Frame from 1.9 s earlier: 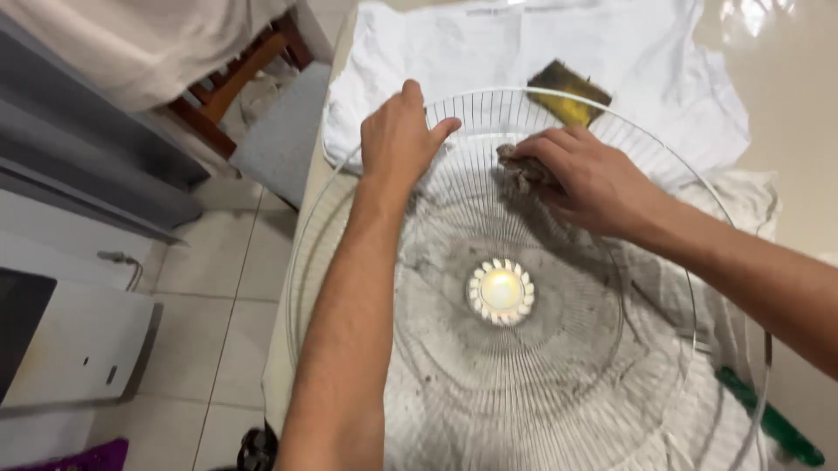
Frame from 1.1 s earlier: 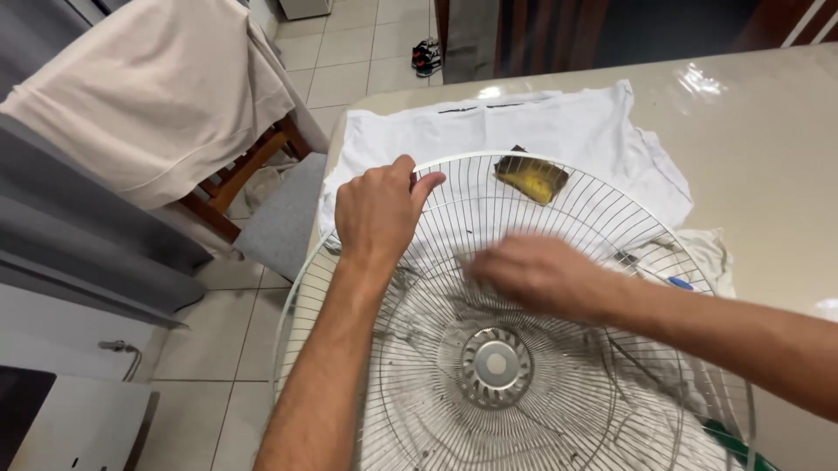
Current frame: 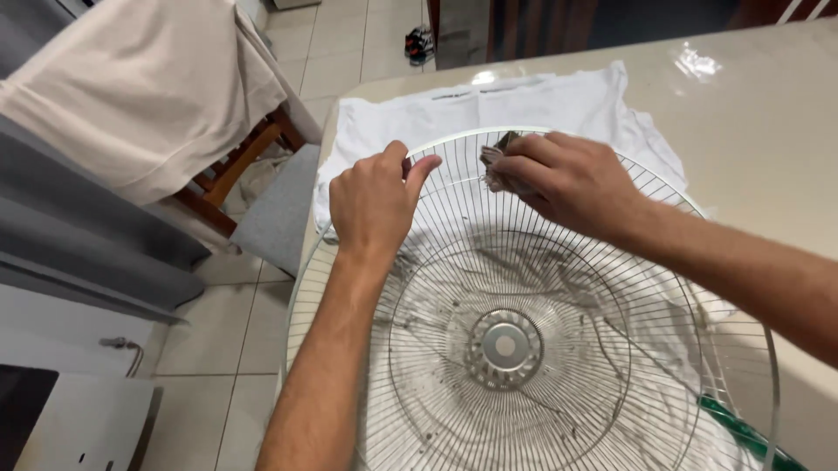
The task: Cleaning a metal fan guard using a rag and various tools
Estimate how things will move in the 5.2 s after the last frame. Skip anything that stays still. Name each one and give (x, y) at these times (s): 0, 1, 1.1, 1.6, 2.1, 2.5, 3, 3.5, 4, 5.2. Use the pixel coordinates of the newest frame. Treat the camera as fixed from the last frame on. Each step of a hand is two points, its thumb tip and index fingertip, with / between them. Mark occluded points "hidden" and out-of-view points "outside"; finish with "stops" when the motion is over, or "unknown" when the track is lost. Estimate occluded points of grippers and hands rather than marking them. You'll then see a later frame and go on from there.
round wire fan guard: (504, 345) (495, 320) (498, 309) (475, 315) (472, 312) (474, 307) (476, 309) (475, 303) (473, 298) (477, 304)
small dirty gray rag: (501, 167) (523, 228) (554, 181) (551, 300) (420, 276) (415, 284) (404, 297) (400, 323) (408, 340) (365, 362)
left hand: (435, 158)/(402, 171) (390, 159)/(358, 182) (373, 148)/(341, 175) (339, 154)/(307, 183) (357, 105)/(309, 124) (368, 103)/(322, 122) (369, 111)/(319, 128) (359, 130)/(313, 145) (359, 135)/(313, 150) (359, 138)/(314, 147)
right hand: (494, 196)/(483, 187) (534, 245)/(532, 243) (560, 202)/(556, 202) (566, 324)/(541, 293) (453, 301)/(413, 283) (452, 302)/(414, 292) (455, 314)/(398, 308) (449, 336)/(398, 334) (467, 350)/(414, 345) (396, 375)/(374, 370)

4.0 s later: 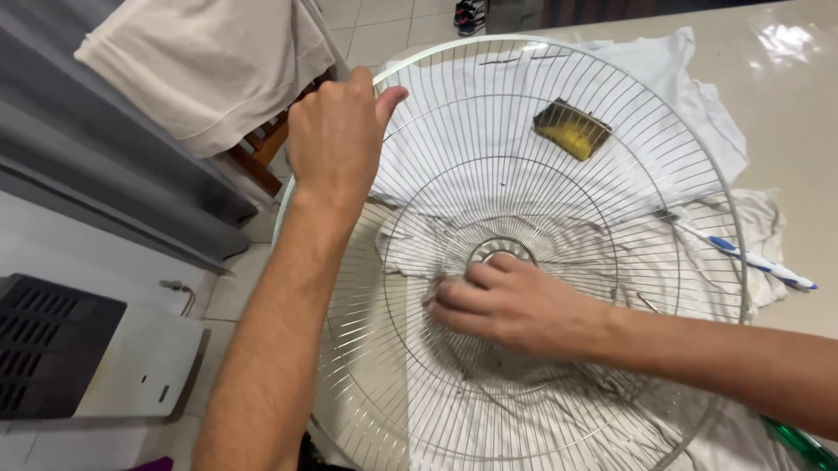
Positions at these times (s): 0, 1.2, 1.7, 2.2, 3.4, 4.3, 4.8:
round wire fan guard: (503, 264) (506, 270) (500, 274) (506, 271) (502, 275) (495, 282) (489, 284)
small dirty gray rag: (436, 298) (395, 312) (415, 317) (425, 331) (407, 367) (487, 362) (503, 335)
left hand: (406, 96)/(362, 108) (406, 99)/(363, 106) (397, 112)/(357, 121) (400, 109)/(358, 117) (397, 117)/(356, 123) (388, 127)/(345, 138) (383, 137)/(342, 146)
right hand: (492, 314)/(442, 302) (423, 327)/(402, 320) (431, 334)/(410, 328) (438, 347)/(425, 338) (440, 390)/(403, 394) (508, 386)/(485, 378) (514, 349)/(491, 323)

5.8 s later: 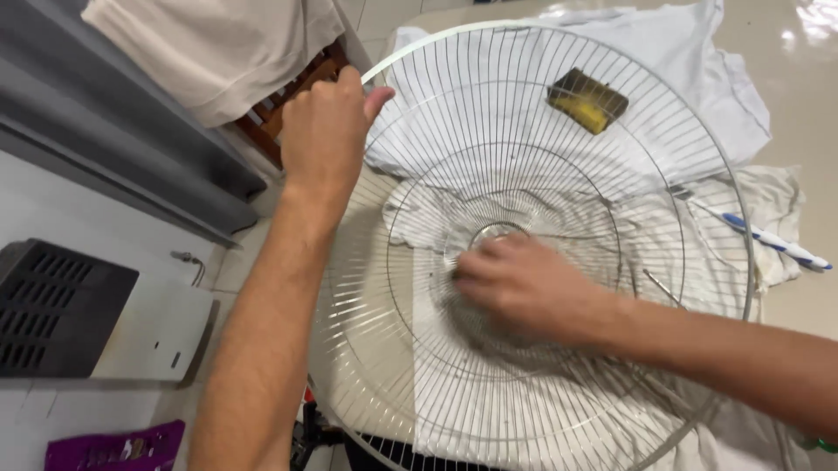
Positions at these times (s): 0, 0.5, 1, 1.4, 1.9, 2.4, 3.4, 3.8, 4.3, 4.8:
round wire fan guard: (501, 255) (501, 256) (502, 256) (497, 264) (496, 262) (505, 272) (501, 277) (499, 273) (498, 269) (492, 269)
small dirty gray rag: (465, 290) (451, 283) (428, 286) (441, 216) (476, 245) (488, 209) (485, 191) (533, 162) (572, 184) (616, 215)
left hand: (394, 95)/(350, 108) (389, 97)/(347, 107) (393, 99)/(352, 107) (391, 104)/(349, 113) (388, 116)/(348, 126) (394, 112)/(353, 127) (388, 117)/(348, 135) (387, 113)/(348, 134) (379, 109)/(341, 136) (363, 114)/(328, 144)
right hand: (481, 302)/(456, 285) (475, 299)/(454, 283) (476, 310)/(439, 298) (457, 242)/(448, 233) (484, 260)/(479, 247) (494, 204)/(480, 183) (505, 219)/(481, 213) (543, 191)/(519, 176) (582, 223)/(553, 197) (598, 267)/(576, 244)

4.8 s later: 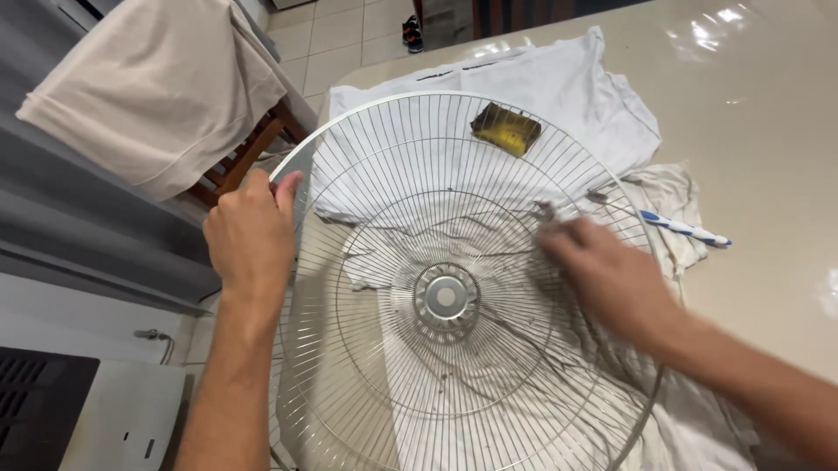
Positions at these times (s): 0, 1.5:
round wire fan guard: (446, 297) (417, 225)
small dirty gray rag: (547, 229) (693, 295)
left hand: (301, 174)/(272, 205) (175, 182)/(190, 224)
right hand: (541, 278)/(518, 260) (718, 246)/(662, 216)

